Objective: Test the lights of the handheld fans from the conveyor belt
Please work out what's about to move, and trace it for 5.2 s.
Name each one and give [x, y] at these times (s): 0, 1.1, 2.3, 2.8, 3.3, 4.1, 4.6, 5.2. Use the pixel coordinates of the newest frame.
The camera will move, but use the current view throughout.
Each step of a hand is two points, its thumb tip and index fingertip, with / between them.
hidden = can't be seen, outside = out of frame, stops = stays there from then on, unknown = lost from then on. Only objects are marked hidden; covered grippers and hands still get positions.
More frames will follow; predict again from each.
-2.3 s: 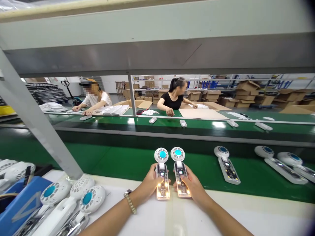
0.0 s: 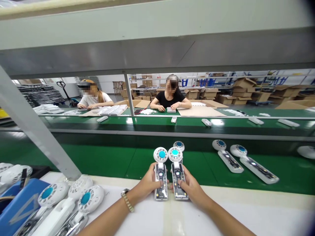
white handheld fan: [161, 174] [161, 174] outside stops
white handheld fan: [178, 174] [183, 174] hidden outside outside stops
white handheld fan: [179, 149] [179, 149] [179, 149] [179, 149] [115, 150] [126, 154] [159, 207] [160, 210]
white handheld fan: [227, 157] [227, 157] [227, 157] [227, 157] [167, 155] [172, 173] [185, 203] [182, 201]
left hand: [165, 183]/[162, 166] [165, 184]/[163, 166] [118, 204]/[115, 206] [130, 169]/[130, 165] [118, 152]/[115, 152] [134, 155]/[133, 157] [165, 212]/[159, 193] [168, 214]/[163, 196]

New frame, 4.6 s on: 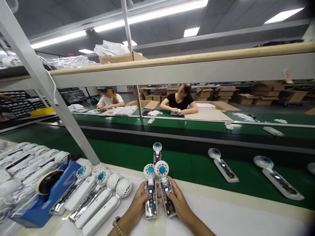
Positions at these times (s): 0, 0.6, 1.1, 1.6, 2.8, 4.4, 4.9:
white handheld fan: [157, 153] [157, 153] [157, 153] [157, 153] [157, 153] [103, 146] [117, 146]
white handheld fan: [223, 165] [223, 165] [223, 165] [223, 165] [223, 165] [141, 152] [162, 162]
left hand: [153, 194]/[152, 182] [154, 195]/[154, 184] [155, 196]/[155, 183] [154, 196]/[153, 183] [154, 200]/[154, 183] [115, 141]/[113, 140] [125, 143]/[125, 144]
right hand: [167, 189]/[165, 178] [167, 191]/[168, 177] [167, 191]/[167, 176] [167, 192]/[169, 176] [166, 195]/[169, 177] [145, 158]/[148, 155] [166, 164]/[168, 159]

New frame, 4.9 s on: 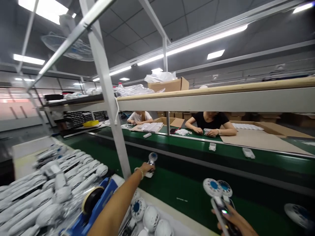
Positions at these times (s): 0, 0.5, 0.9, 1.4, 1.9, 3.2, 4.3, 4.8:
white handheld fan: [151, 165] outside outside outside outside outside outside outside
white handheld fan: [220, 206] outside outside outside outside outside outside hidden
left hand: [160, 164]/[160, 165] outside outside outside outside outside outside outside
right hand: [222, 210]/[219, 199] outside outside outside outside outside outside outside

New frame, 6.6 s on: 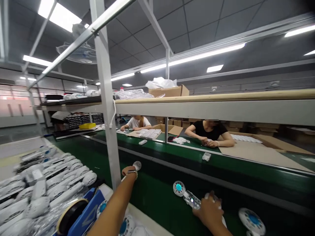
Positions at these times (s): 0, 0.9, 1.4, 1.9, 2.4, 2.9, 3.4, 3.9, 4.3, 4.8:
white handheld fan: [134, 169] [242, 222] outside outside outside outside outside outside outside outside
white handheld fan: [190, 197] [266, 219] hidden hidden outside outside hidden hidden hidden hidden
white handheld fan: [215, 208] outside hidden hidden hidden hidden hidden hidden hidden hidden
white handheld fan: [253, 224] outside hidden hidden hidden hidden hidden hidden hidden hidden
left hand: [141, 163]/[140, 162] [255, 221]/[252, 225] unknown
right hand: [197, 209]/[201, 202] [288, 230]/[276, 234] unknown

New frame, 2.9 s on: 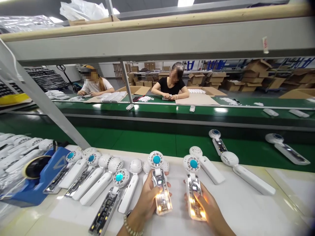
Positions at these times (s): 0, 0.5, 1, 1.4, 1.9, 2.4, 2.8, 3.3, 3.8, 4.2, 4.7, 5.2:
white handheld fan: [160, 183] [162, 184] [162, 182] [164, 183] [165, 183] [166, 183] [167, 186] [165, 189] [166, 180] stops
white handheld fan: [194, 188] [198, 187] [199, 187] [199, 186] [198, 185] [198, 186] [202, 190] [196, 198] [197, 191] [198, 185] stops
white handheld fan: [207, 166] [207, 166] [207, 166] [207, 166] [207, 166] [207, 166] [207, 166] [207, 166] [167, 149] [141, 138] [143, 167] [148, 174]
white handheld fan: [217, 142] [217, 142] [217, 142] [217, 142] [217, 142] [217, 142] [217, 142] [217, 142] [157, 138] [198, 150] [221, 172] [218, 172]
left hand: [165, 186]/[163, 173] [166, 188]/[165, 173] [165, 187]/[164, 173] [167, 189]/[165, 172] [169, 193]/[166, 173] [169, 194]/[166, 173] [170, 190]/[168, 174] [168, 160]/[162, 151] unknown
right hand: [194, 188]/[187, 182] [196, 189]/[189, 182] [197, 189]/[190, 181] [197, 190]/[190, 181] [197, 193]/[192, 179] [197, 194]/[193, 179] [202, 197]/[192, 184] [199, 172]/[198, 175] [155, 138]/[156, 138] [199, 150]/[195, 145] [221, 173]/[220, 168] [221, 175]/[218, 170]

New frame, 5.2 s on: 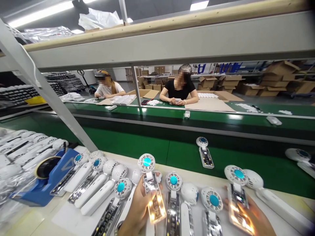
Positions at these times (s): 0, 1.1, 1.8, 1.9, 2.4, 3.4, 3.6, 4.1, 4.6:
white handheld fan: [153, 189] [158, 190] [161, 201] [164, 207] outside [259, 230] stops
white handheld fan: [239, 199] [240, 199] [244, 206] [249, 209] hidden outside stops
white handheld fan: [205, 153] [205, 153] [205, 153] [205, 153] [205, 153] [152, 142] [156, 142] [169, 184] [172, 196]
white handheld fan: [301, 161] [301, 161] [301, 161] [301, 161] [301, 161] [222, 153] [231, 153] [218, 206] [218, 210]
left hand: [159, 189]/[156, 175] [162, 197]/[160, 180] [167, 207]/[166, 180] [169, 211]/[169, 181] [231, 200]/[229, 209] [157, 142]/[156, 143] [165, 145]/[162, 140] [176, 191]/[173, 174] [179, 201]/[177, 181]
right hand: [241, 200]/[236, 191] [239, 204]/[238, 191] [239, 203]/[238, 189] [242, 204]/[238, 188] outside [220, 153]/[228, 157] [227, 153]/[226, 156] [222, 207]/[216, 190] [222, 212]/[218, 192]

